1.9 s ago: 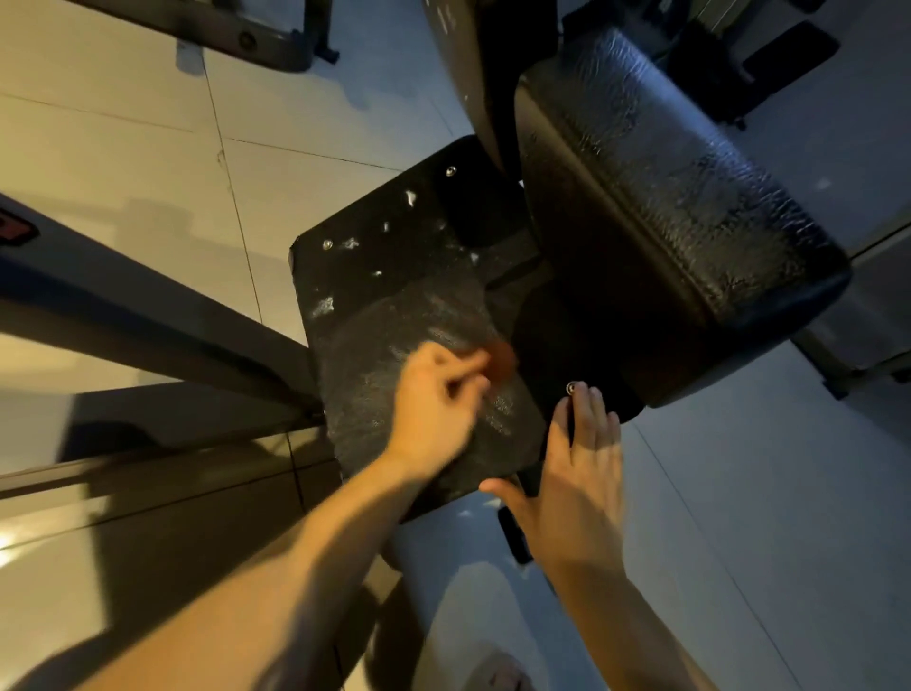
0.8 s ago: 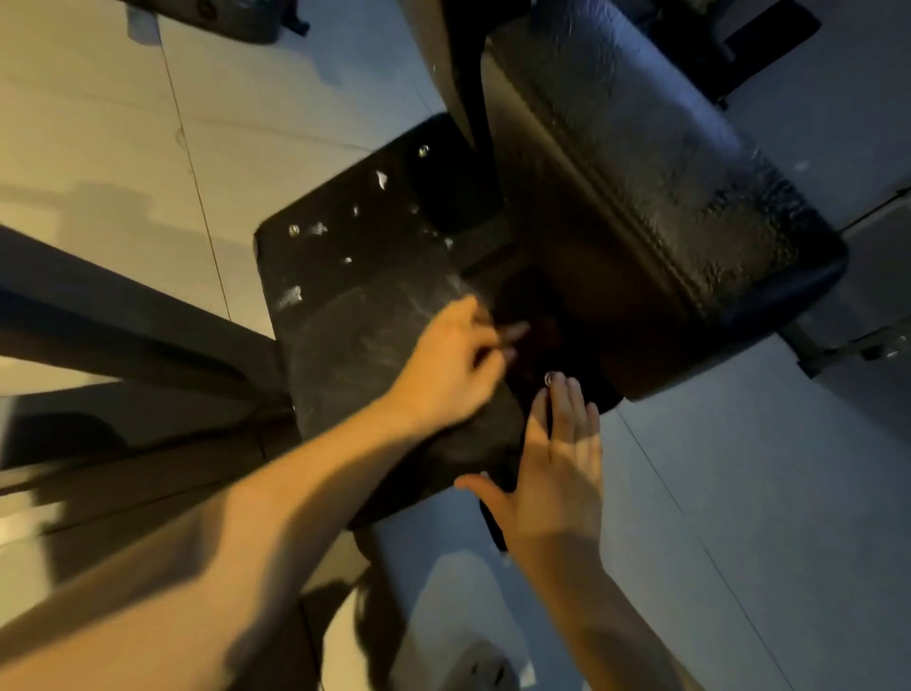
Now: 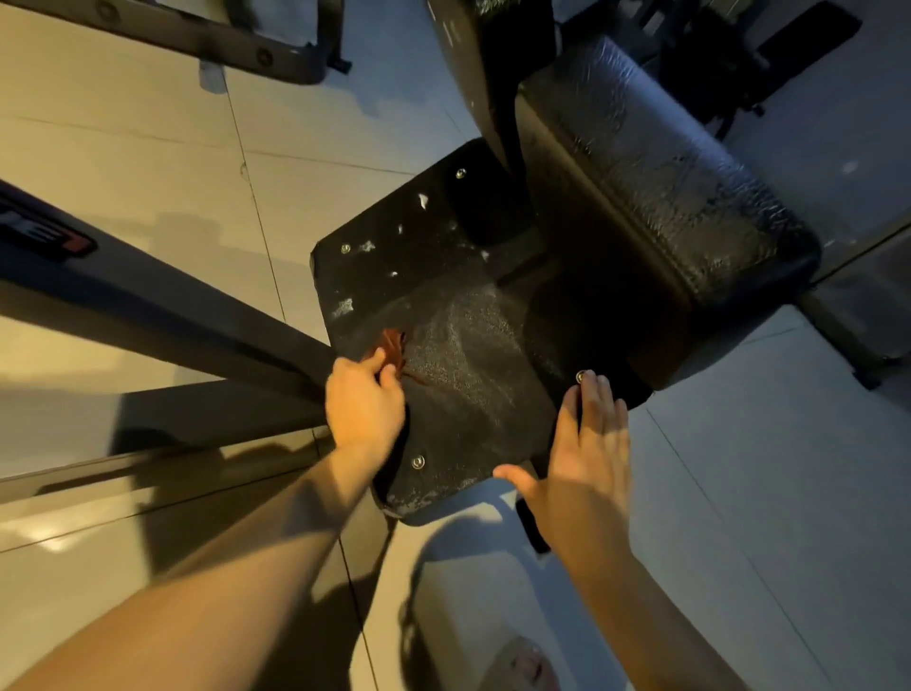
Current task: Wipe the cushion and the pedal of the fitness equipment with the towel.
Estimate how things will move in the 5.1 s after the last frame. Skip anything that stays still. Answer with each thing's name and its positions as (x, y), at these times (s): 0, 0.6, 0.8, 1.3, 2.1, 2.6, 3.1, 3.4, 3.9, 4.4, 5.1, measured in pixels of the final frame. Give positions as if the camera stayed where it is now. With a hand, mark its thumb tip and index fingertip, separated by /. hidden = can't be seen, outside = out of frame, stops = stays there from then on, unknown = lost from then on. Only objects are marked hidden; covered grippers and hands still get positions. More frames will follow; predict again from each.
brown towel: (391, 350) (393, 371) (451, 397) (488, 441) (462, 415) (452, 388) (476, 380) (447, 382) (506, 361) (472, 301) (493, 303)
left hand: (387, 368)/(378, 353) (390, 383)/(383, 368) (449, 384)/(450, 364) (508, 397)/(499, 411) (460, 376)/(467, 386) (395, 348)/(385, 322) (485, 387)/(481, 364) (452, 384)/(434, 365) (516, 385)/(520, 351) (478, 315)/(474, 294) (489, 311)/(488, 292)
right hand: (497, 459)/(573, 392) (504, 450)/(564, 390) (523, 425)/(533, 395) (518, 407)/(500, 414) (491, 423)/(494, 427) (499, 373)/(510, 359) (539, 436)/(547, 405) (516, 474)/(545, 424) (514, 462)/(558, 408) stops

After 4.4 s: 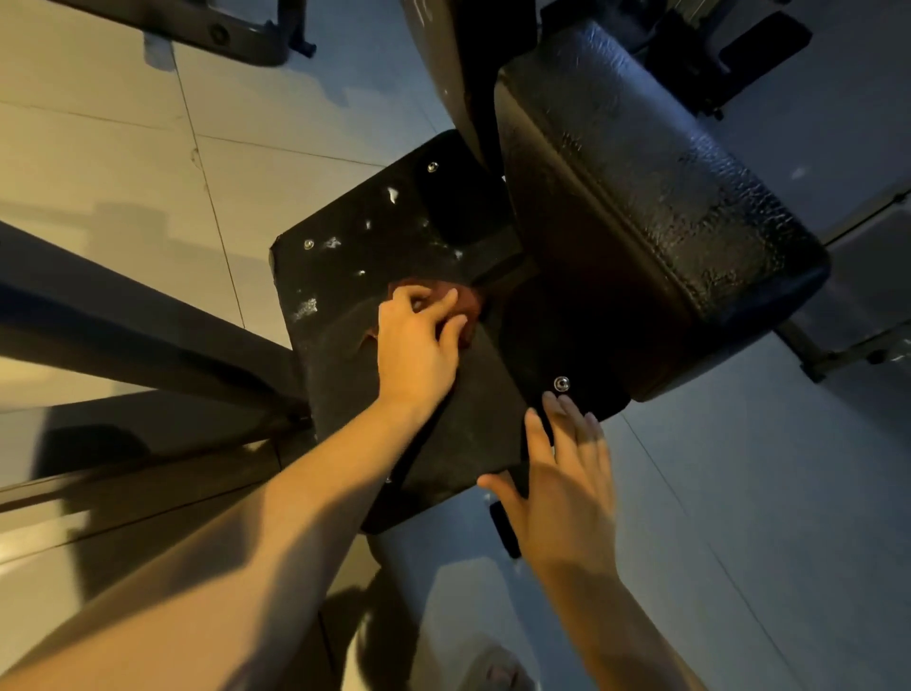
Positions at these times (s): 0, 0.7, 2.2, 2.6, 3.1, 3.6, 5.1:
brown towel: (446, 303) (468, 306) (517, 346) (510, 363) (529, 351) (429, 416) (412, 487)
left hand: (453, 319)/(448, 296) (464, 315)/(463, 294) (513, 367)/(513, 359) (514, 375)/(521, 350) (523, 370)/(523, 340) (426, 431)/(421, 397) (412, 505)/(410, 471)

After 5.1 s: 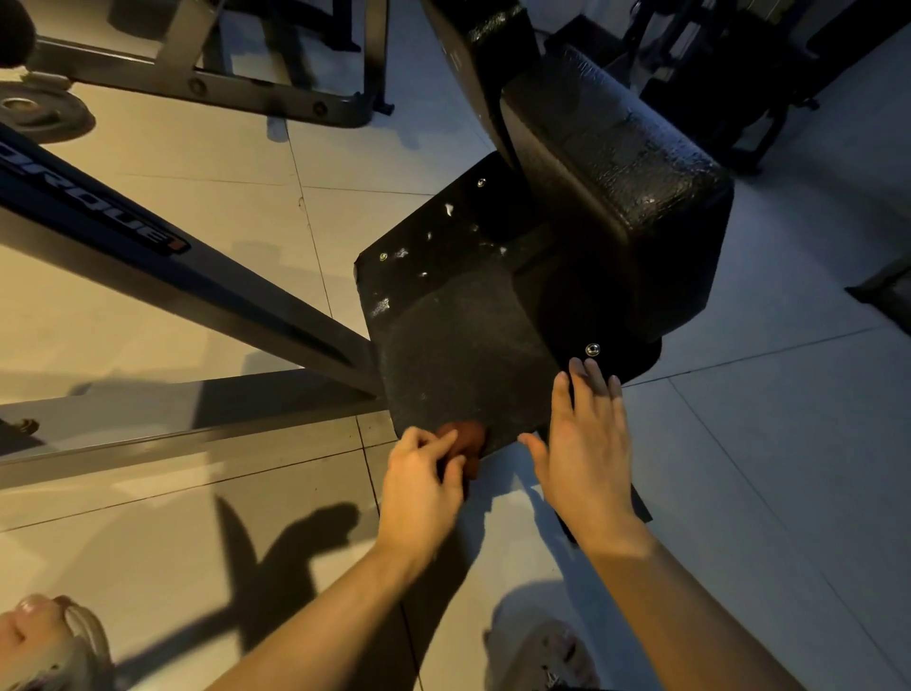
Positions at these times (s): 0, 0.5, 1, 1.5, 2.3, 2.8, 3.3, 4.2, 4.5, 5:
brown towel: (461, 442) (462, 439) (542, 427) (837, 456) outside outside outside (814, 190) (805, 146) (796, 100)
left hand: (460, 456)/(460, 429) (475, 418)/(488, 408) (559, 337)/(544, 383) (864, 403)/(824, 404) outside outside outside (821, 140)/(818, 133) (824, 128)/(831, 122) (826, 81)/(826, 78)
right hand: (524, 434)/(566, 374) (532, 417)/(508, 380) (575, 396)/(569, 411) outside/(897, 397) outside outside outside (809, 143)/(820, 149) (810, 70)/(801, 81) (811, 17)/(783, 16)

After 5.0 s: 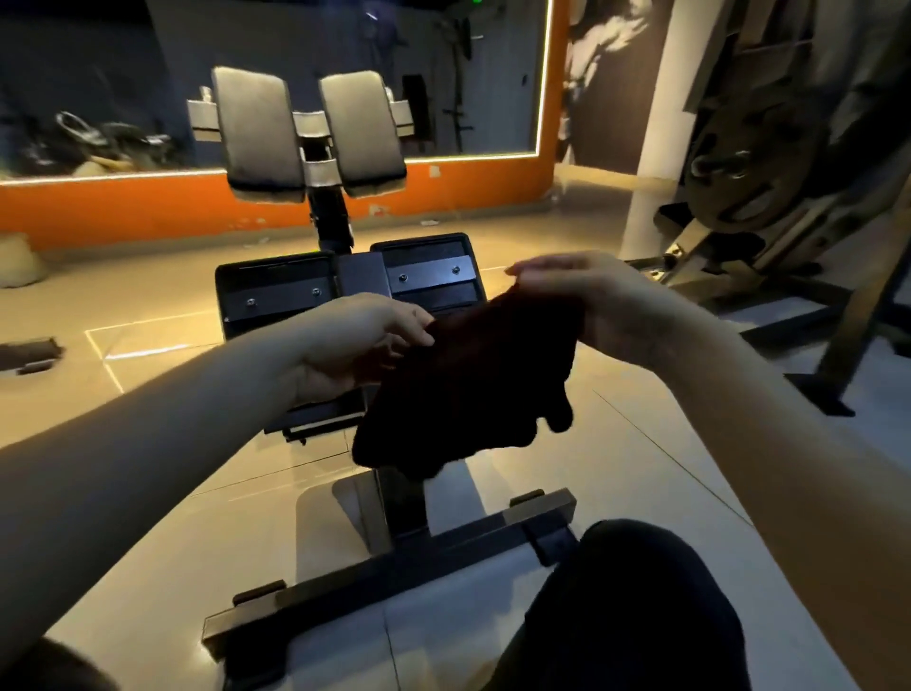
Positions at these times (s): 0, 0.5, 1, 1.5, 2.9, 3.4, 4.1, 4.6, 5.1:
brown towel: (470, 382) (512, 371) (563, 413) (612, 321) (553, 298) (536, 278) (519, 289) (497, 274) (488, 261)
left hand: (425, 345)/(442, 349) (447, 331)/(458, 315) (500, 379)/(489, 370) (558, 324)/(558, 302) (556, 274)/(542, 268) (527, 278)/(519, 291) (510, 279)/(500, 297) (500, 274)/(491, 268) (487, 306)/(462, 258)
right hand: (527, 290)/(510, 283) (570, 310)/(540, 319) (601, 381)/(599, 372) (638, 294)/(625, 277) (558, 278)/(544, 280) (533, 253)/(539, 245) (535, 297)/(513, 275) (494, 261)/(483, 259) (483, 257)/(478, 246)

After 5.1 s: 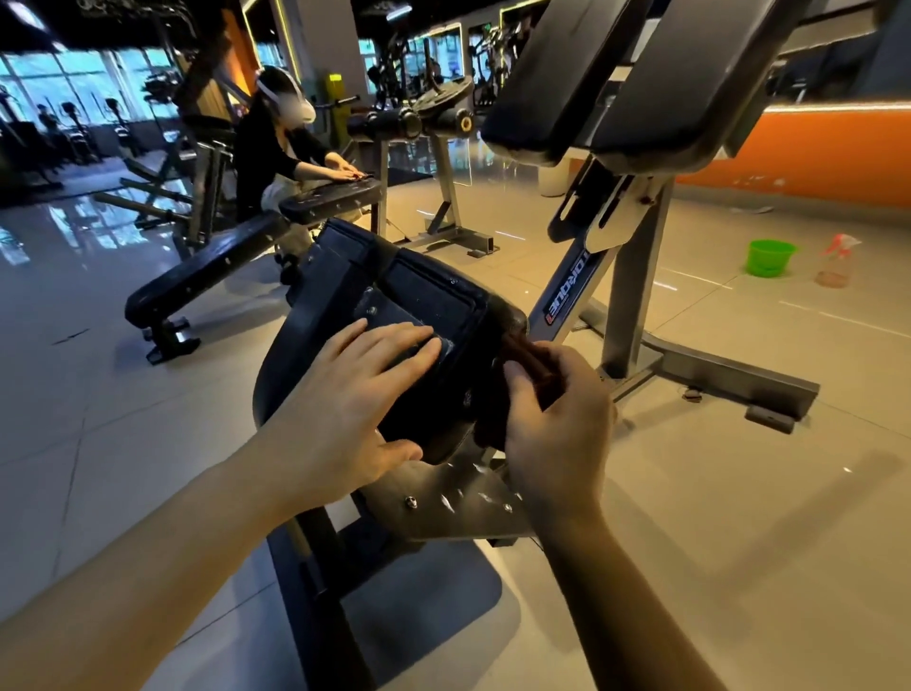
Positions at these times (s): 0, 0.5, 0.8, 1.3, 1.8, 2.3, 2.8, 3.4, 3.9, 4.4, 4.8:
brown towel: (515, 382) (464, 460) (499, 397) (465, 457) (494, 417) (496, 399) (532, 359) (491, 423) (474, 441) (474, 436) (456, 443)
right hand: (504, 366)/(524, 339) (449, 443)/(459, 417) (479, 394)/(496, 368) (446, 449)/(463, 425) (477, 401)/(495, 377) (479, 386)/(498, 362) (512, 355)/(533, 335) (471, 409)/(486, 386) (458, 429)/(471, 405) (455, 426)/(468, 402) (440, 435)/(448, 408)

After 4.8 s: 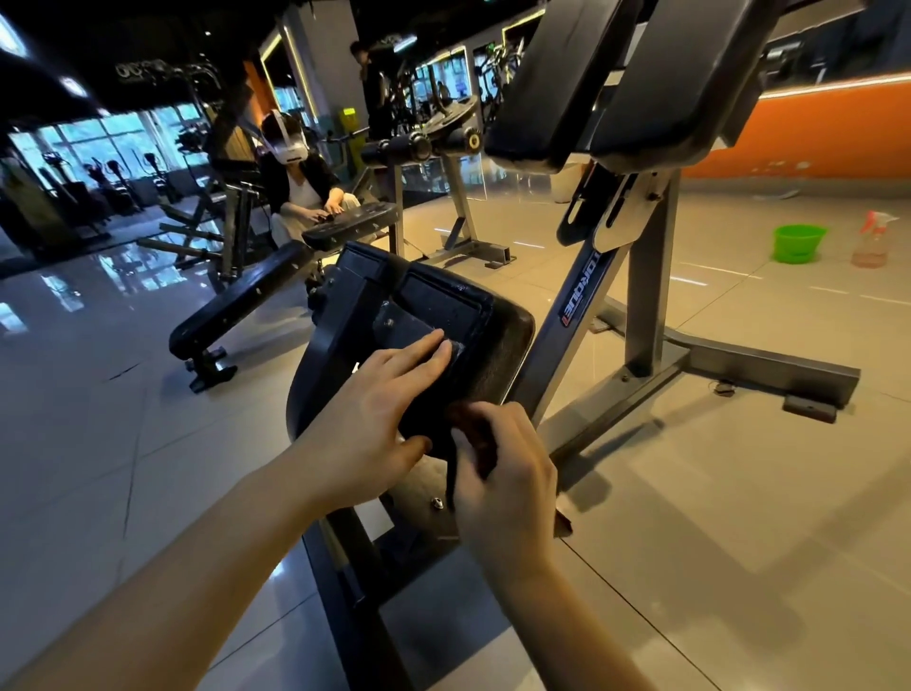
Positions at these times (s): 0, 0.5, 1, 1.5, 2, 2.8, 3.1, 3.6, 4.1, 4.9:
brown towel: (471, 439) (485, 440) (504, 427) (502, 395) (543, 326) (562, 286) (557, 258) (522, 289) (517, 295) (524, 291)
left hand: (427, 440)/(448, 337) (425, 446)/(449, 339) (421, 444)/(448, 337) (394, 421)/(441, 341) (409, 392)/(447, 320) (459, 352)/(450, 329) (527, 323)/(465, 297) (554, 296)/(479, 298) (567, 301)/(485, 308) (553, 307)/(493, 294)
right hand: (455, 431)/(462, 406) (461, 428)/(472, 406) (480, 416)/(496, 392) (478, 397)/(498, 374) (514, 328)/(532, 305) (538, 256)/(532, 231) (527, 237)/(516, 216) (490, 277)/(476, 269) (501, 286)/(483, 280) (525, 292)/(507, 286)

